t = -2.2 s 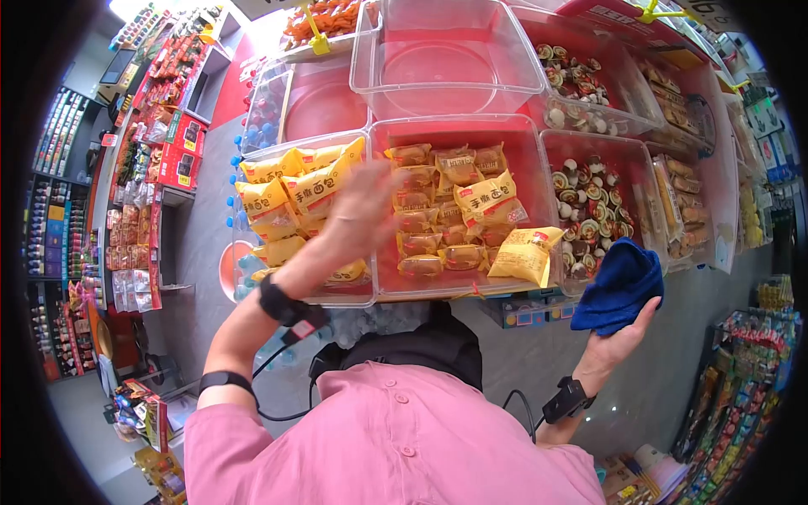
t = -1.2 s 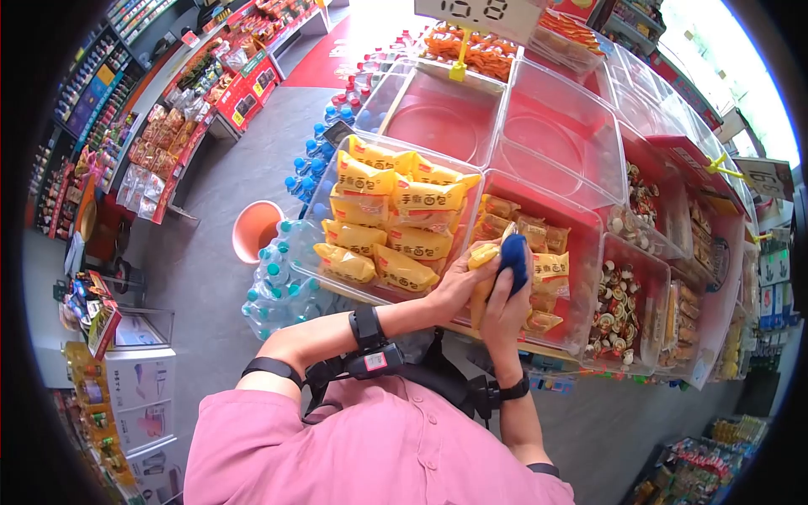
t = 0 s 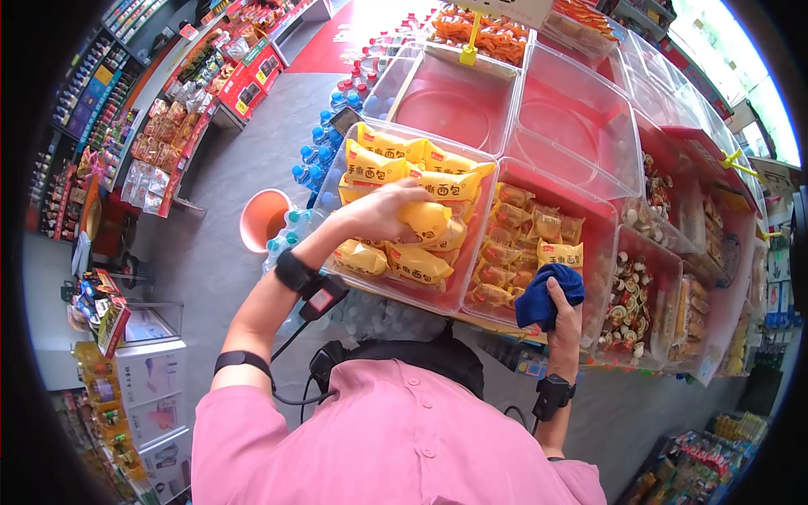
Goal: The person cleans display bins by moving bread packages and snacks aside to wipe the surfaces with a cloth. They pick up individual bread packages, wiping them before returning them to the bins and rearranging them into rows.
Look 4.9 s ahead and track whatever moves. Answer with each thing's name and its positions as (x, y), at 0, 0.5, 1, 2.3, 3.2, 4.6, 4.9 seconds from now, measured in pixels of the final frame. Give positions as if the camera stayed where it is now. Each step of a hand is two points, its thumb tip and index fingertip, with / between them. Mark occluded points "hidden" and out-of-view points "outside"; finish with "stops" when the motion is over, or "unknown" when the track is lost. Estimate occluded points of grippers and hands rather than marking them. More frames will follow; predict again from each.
blue cloth: (547, 295) (553, 319) (576, 325) (574, 274) (536, 296) (510, 321) (529, 343)
yellow bread package: (427, 221) (447, 233) (449, 240) (431, 234) stops
yellow bread package: (561, 259) (561, 259) (561, 259) (542, 273) (483, 261) (360, 202) (367, 207)
left hand: (413, 237)/(429, 203) (430, 243)/(449, 214) (448, 246)/(471, 212) (537, 284)/(536, 267) (469, 272)/(467, 245) (343, 206)/(341, 172) (360, 213)/(365, 195)
right hand: (550, 279)/(553, 272) (559, 305)/(564, 300) (615, 336)/(596, 315) (566, 273)/(575, 256) (529, 275)/(536, 271) (517, 301)/(505, 293) (538, 321)/(528, 314)

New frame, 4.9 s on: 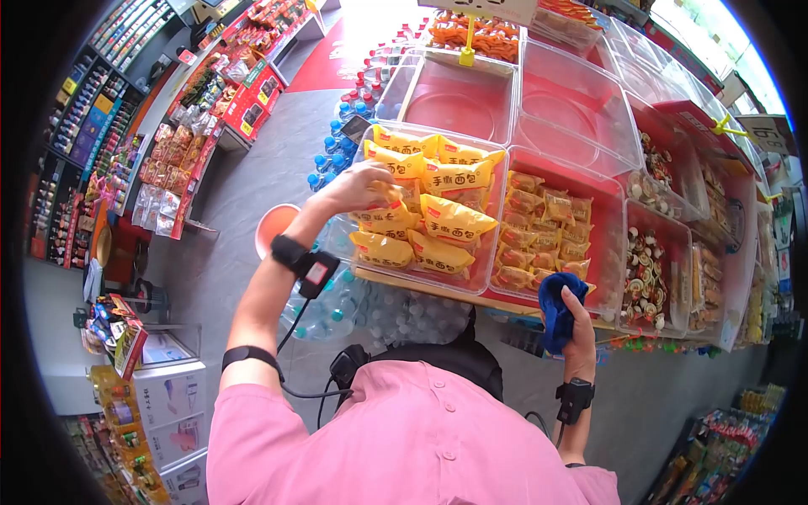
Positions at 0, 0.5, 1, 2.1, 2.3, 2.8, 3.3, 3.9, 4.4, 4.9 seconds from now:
blue cloth: (558, 308) (558, 321) (540, 268) (436, 293) stops
yellow bread package: (393, 196) (383, 202) (374, 195) (396, 274) (397, 272) (321, 257) (313, 278) (331, 284) (335, 300) (354, 291)
left hand: (385, 203)/(389, 186) (381, 210)/(371, 180) (352, 200)/(367, 199) (350, 241)/(362, 255) (358, 246)/(367, 258) (292, 273)/(308, 276) (294, 303)/(300, 279) (304, 306)/(313, 284) (291, 301)/(338, 266) (333, 297)/(351, 265)
right hand: (563, 288)/(553, 283) (568, 299)/(559, 297) (532, 265)/(554, 247) (439, 261)/(424, 254) (429, 269)/(423, 251) (365, 236)/(364, 219) (365, 252)/(364, 236) (393, 253)/(385, 237) (395, 310)/(386, 248) (417, 264)/(422, 243)

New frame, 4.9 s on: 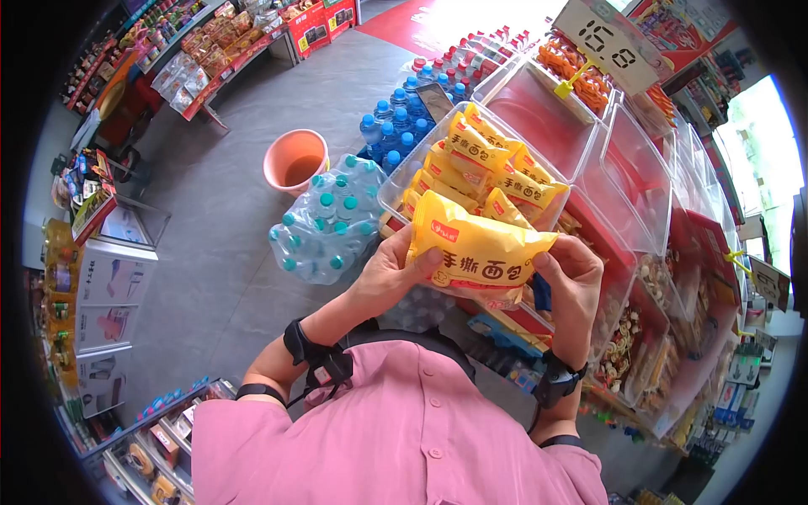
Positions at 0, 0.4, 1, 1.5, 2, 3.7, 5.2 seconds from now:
blue cloth: (540, 292) (540, 292) (540, 292) (540, 292) (540, 292) (669, 309) (616, 477)
yellow bread package: (477, 255) (482, 279) (465, 231) (449, 193) (468, 174) stops
left hand: (433, 251)/(448, 225) (434, 250)/(465, 241) (416, 205)/(429, 206) (433, 200)/(435, 175) (466, 198)/(482, 152) (514, 311)/(541, 285) (519, 305)/(535, 297)
right hand: (537, 255)/(535, 238) (537, 267)/(545, 262) (489, 249)/(498, 232) (488, 184)/(507, 169) (508, 227)/(517, 193) (644, 312)/(636, 302) (615, 473)/(614, 459)

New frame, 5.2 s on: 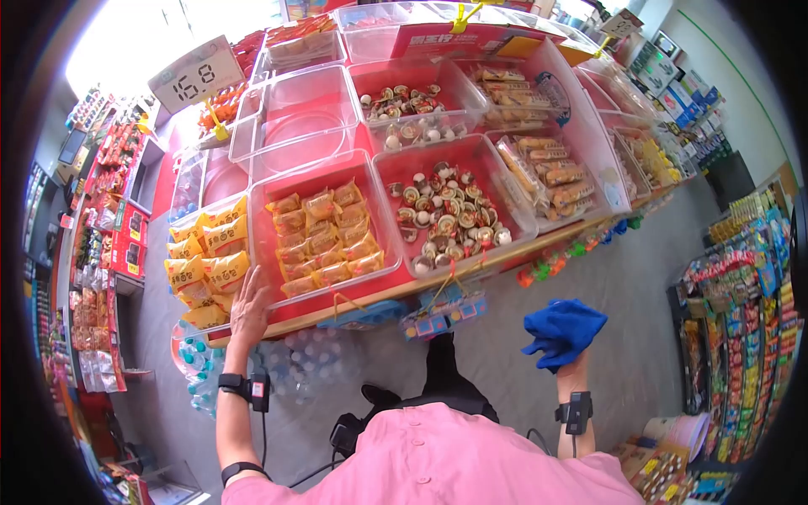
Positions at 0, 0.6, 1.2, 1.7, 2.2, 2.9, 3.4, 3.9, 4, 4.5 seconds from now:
blue cloth: (563, 331) (569, 240) (529, 225) (385, 234) (321, 268) (319, 263) stops
left hand: (269, 308)/(269, 292) (365, 302)/(343, 246) (423, 279)/(408, 230) (384, 237)/(381, 213) (315, 275)/(311, 261) (316, 267)/(307, 261) stops
right hand: (580, 317)/(557, 307) (580, 227)/(558, 223) (547, 206)/(524, 204) (411, 229)/(401, 224) (434, 134)/(430, 144) (421, 118)/(418, 131) (416, 118)/(417, 131) (396, 92)/(373, 57) (414, 74)/(396, 35) (400, 188)/(363, 182)

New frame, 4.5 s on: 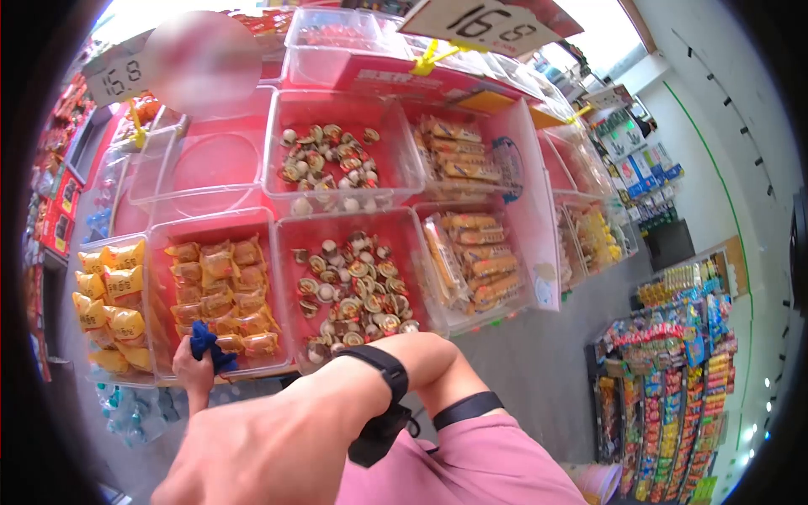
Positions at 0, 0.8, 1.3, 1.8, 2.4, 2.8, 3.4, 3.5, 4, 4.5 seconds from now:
blue cloth: (210, 346) (206, 344) (203, 343) (312, 357) (361, 331) (359, 331) (357, 335) (356, 335) (360, 328) (355, 337)
left hand: (205, 345)/(197, 342) (204, 343)/(193, 341) (198, 345)/(188, 334) (289, 361)/(298, 348) (205, 344)/(201, 335) (213, 352)/(210, 345) (207, 348)/(202, 342) (205, 347)/(199, 343) (186, 336)/(188, 342) (187, 338)/(190, 346)
right hand: outside (368, 343)/(371, 345) (371, 341)/(372, 343) (320, 374)/(312, 339) (363, 339)/(373, 321) (360, 338)/(370, 320) (361, 337)/(370, 324) (360, 337)/(367, 324) (366, 325)/(375, 315) (355, 340)/(368, 321)

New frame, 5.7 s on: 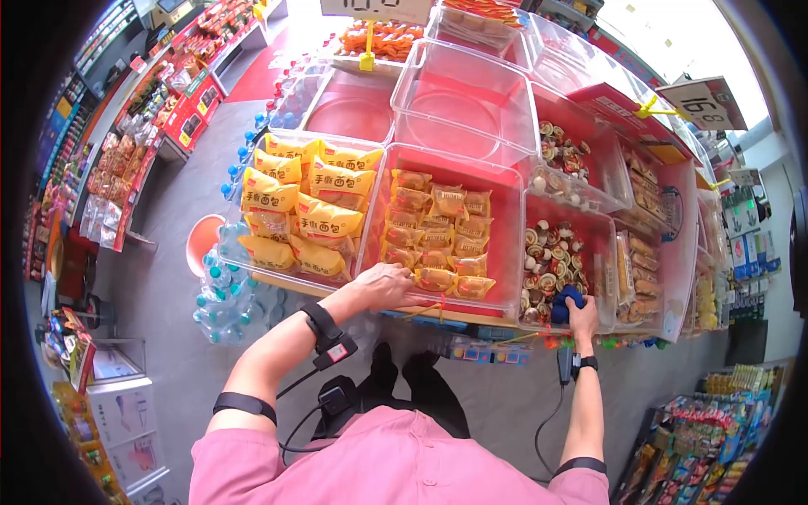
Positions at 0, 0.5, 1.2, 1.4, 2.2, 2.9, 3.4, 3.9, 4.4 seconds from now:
blue cloth: (567, 303) (565, 304) (570, 293) (578, 285) (538, 250) (595, 296) (613, 310) (554, 288) (527, 281)
left hand: (419, 302)/(406, 288) (422, 303)/(405, 288) (410, 297)/(413, 287) (406, 296)/(417, 287) (404, 295)/(418, 288) (401, 293)/(409, 289) (411, 307)/(418, 289) (541, 281)/(545, 273) (521, 280)/(509, 280)
right hand: (568, 298)/(582, 298) (567, 299)/(581, 299) (581, 294)/(585, 297) (588, 279)/(589, 276) (544, 261)/(533, 249) (620, 294)/(615, 280) (625, 307)/(617, 291) (624, 267)/(611, 257) (591, 186)/(592, 184)

